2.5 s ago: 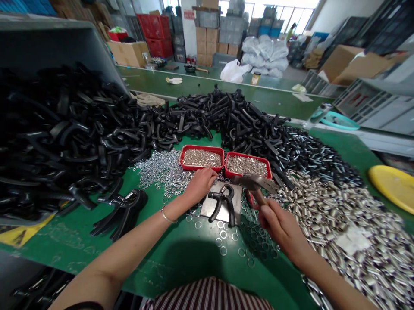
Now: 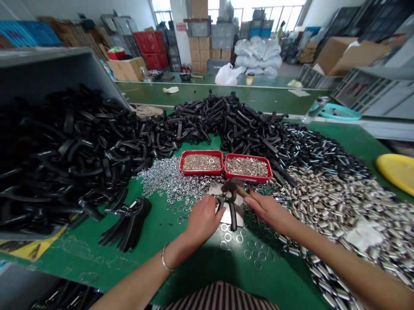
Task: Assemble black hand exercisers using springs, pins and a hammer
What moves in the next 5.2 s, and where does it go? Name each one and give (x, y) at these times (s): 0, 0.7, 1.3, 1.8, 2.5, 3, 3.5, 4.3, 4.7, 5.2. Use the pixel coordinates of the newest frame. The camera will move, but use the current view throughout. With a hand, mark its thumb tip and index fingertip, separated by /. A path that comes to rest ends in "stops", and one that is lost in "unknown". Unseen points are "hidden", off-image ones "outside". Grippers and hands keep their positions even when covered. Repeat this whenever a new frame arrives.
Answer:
wooden-handled hammer: (255, 202) (271, 227) (272, 231) (288, 247) (288, 247) (281, 206) stops
black hand exerciser: (227, 208) (116, 217) stops
black exerciser handle with socket: hidden hidden (78, 208) (102, 204) (175, 197) (180, 196) (183, 223) (260, 257) (175, 214) (190, 203)
silver metal spring: hidden hidden hidden hidden hidden hidden hidden (305, 219) (238, 238) (229, 209)
left hand: (224, 208)/(219, 205) (117, 219)/(114, 219) (107, 197)/(93, 203) (126, 200)/(119, 197) (181, 196)/(181, 190) (189, 192)/(189, 186) (185, 217)/(193, 210) (266, 245)/(271, 237) (176, 212)/(184, 204) (180, 200)/(186, 197)
right hand: (246, 201)/(250, 208) (268, 236)/(267, 224) (274, 234)/(267, 228) (283, 204)/(278, 199) outside/(305, 296) (272, 227)/(262, 221) unknown

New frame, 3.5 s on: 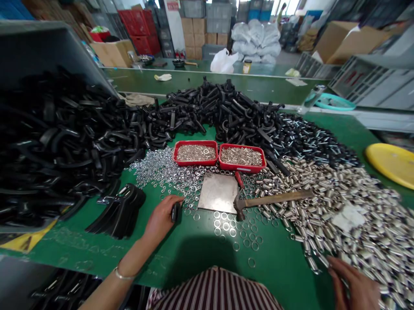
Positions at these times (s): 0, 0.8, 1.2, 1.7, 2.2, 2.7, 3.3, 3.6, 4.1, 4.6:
black exerciser handle with socket: (175, 212) (250, 239) (167, 204) (183, 193) (192, 177) (211, 174) (218, 182) (216, 174) (224, 190) (180, 168)
silver metal spring: hidden (293, 202) (229, 223) (220, 196) (235, 173) (232, 173) (240, 176) (236, 176) (228, 178) hidden
left hand: (178, 206)/(185, 200) (255, 228)/(261, 221) (168, 202)/(177, 194) (173, 191)/(178, 188) (205, 174)/(204, 171) (228, 175)/(231, 174) (220, 186)/(225, 177) (216, 181)/(219, 169) (227, 199)/(232, 187) (178, 148)/(182, 153)

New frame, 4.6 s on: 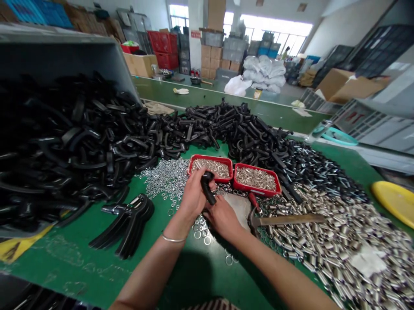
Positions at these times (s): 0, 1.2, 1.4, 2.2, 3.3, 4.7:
black exerciser handle with socket: (208, 188) (242, 214) (244, 212) (230, 207) (237, 211) (231, 204)
silver metal spring: hidden (237, 193) (240, 194) (225, 186) (235, 188) (234, 192)
black-tipped adjusting screw: hidden hidden hidden (332, 196) (248, 205) (240, 206)
left hand: (209, 168)/(210, 172) (245, 197)/(245, 198) (246, 197)/(247, 199) (234, 187)/(231, 190) (243, 192)/(242, 196) (240, 196)/(238, 199)
right hand: (207, 211)/(205, 209) (251, 210)/(253, 209) (249, 213)/(248, 209) (334, 193)/(338, 192) (254, 207)/(254, 211) (244, 208)/(238, 219)

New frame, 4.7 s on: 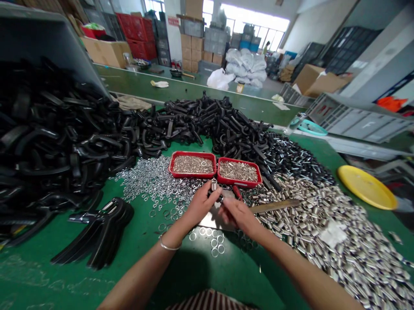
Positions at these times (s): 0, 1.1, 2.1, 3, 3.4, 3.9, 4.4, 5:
wooden-handled hammer: (268, 207) (268, 207) (270, 208) (286, 214) (279, 230) (268, 228) (262, 228) (276, 232)
black exerciser handle with socket: (212, 198) (220, 211) (216, 212) (215, 209) (215, 209) (218, 211) (218, 215) (228, 211)
silver metal spring: (214, 186) (219, 190) hidden (231, 206) (231, 206) (230, 206) hidden hidden
left hand: (220, 189)/(219, 192) (222, 190)/(222, 192) (232, 200)/(228, 196) (229, 169)/(230, 170) (233, 176)/(234, 176) (225, 200)/(223, 203) (225, 223)/(223, 194) (231, 215)/(230, 196)
right hand: (224, 201)/(219, 212) (227, 199)/(227, 207) (256, 212)/(253, 208) (267, 213)/(269, 212) (266, 226)/(268, 225) (259, 224)/(253, 208) (253, 225)/(244, 207) (236, 198)/(226, 201)

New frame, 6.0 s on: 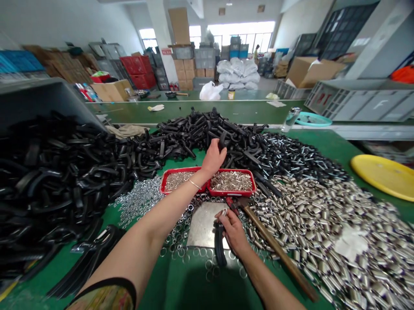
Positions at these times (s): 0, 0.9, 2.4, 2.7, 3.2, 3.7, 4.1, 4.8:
black exerciser handle with socket: (219, 244) (226, 275) (212, 239) (209, 236) (209, 236) (209, 236) (209, 236) (214, 233)
black hooked exerciser handle: (222, 142) (207, 238) (211, 220) (207, 221) (207, 221) (207, 221) (207, 221) (211, 219)
silver metal spring: (224, 214) (220, 243) (221, 222) stops
left hand: (223, 151)/(221, 145) (214, 239)/(214, 245) (218, 225)/(210, 217) (217, 181)/(217, 183) (217, 179)/(218, 180) (216, 180)/(218, 180) (210, 213)/(209, 215) (213, 221)/(211, 223)
right hand: (221, 215)/(218, 218) (223, 240)/(228, 247) (222, 204)/(222, 203) (227, 182)/(229, 182) (228, 179)/(226, 180) (231, 218)/(230, 220) (228, 215)/(227, 219) (225, 217)/(225, 219)

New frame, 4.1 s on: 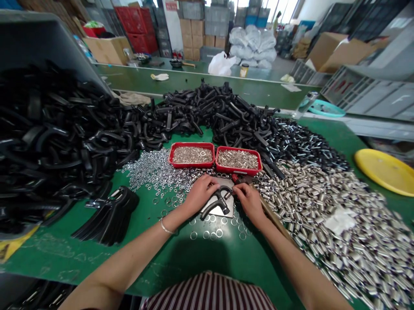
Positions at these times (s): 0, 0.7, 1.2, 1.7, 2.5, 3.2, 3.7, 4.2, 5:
wooden-handled hammer: (273, 218) (273, 218) (273, 218) (273, 218) (265, 210) (286, 204) (294, 212) stops
black exerciser handle with socket: (215, 205) (219, 204) (219, 203) (221, 202) (224, 202) (211, 204) (213, 195) (213, 200) (213, 199)
black hooked exerciser handle: (213, 193) (217, 191) (217, 191) (219, 190) (217, 189) (220, 196) (225, 201) stops
red-handled pin tool: (236, 179) (236, 179) (236, 179) (236, 179) (236, 179) (236, 179) (237, 179) (234, 175) (222, 177)
left hand: (219, 185)/(217, 187) (221, 192)/(218, 194) (223, 195)/(221, 196) (221, 205)/(224, 195) (222, 203)/(224, 192) (219, 191)/(217, 178) (218, 198)/(217, 185) (216, 193)/(214, 185) (217, 198)/(214, 184)
right hand: (236, 188)/(234, 192) (232, 189)/(231, 192) (233, 190)/(232, 193) (233, 191)/(234, 191) (253, 204)/(251, 202) (270, 189)/(269, 186) (237, 181)/(241, 183) (229, 175)/(235, 176) (216, 180)/(221, 177)

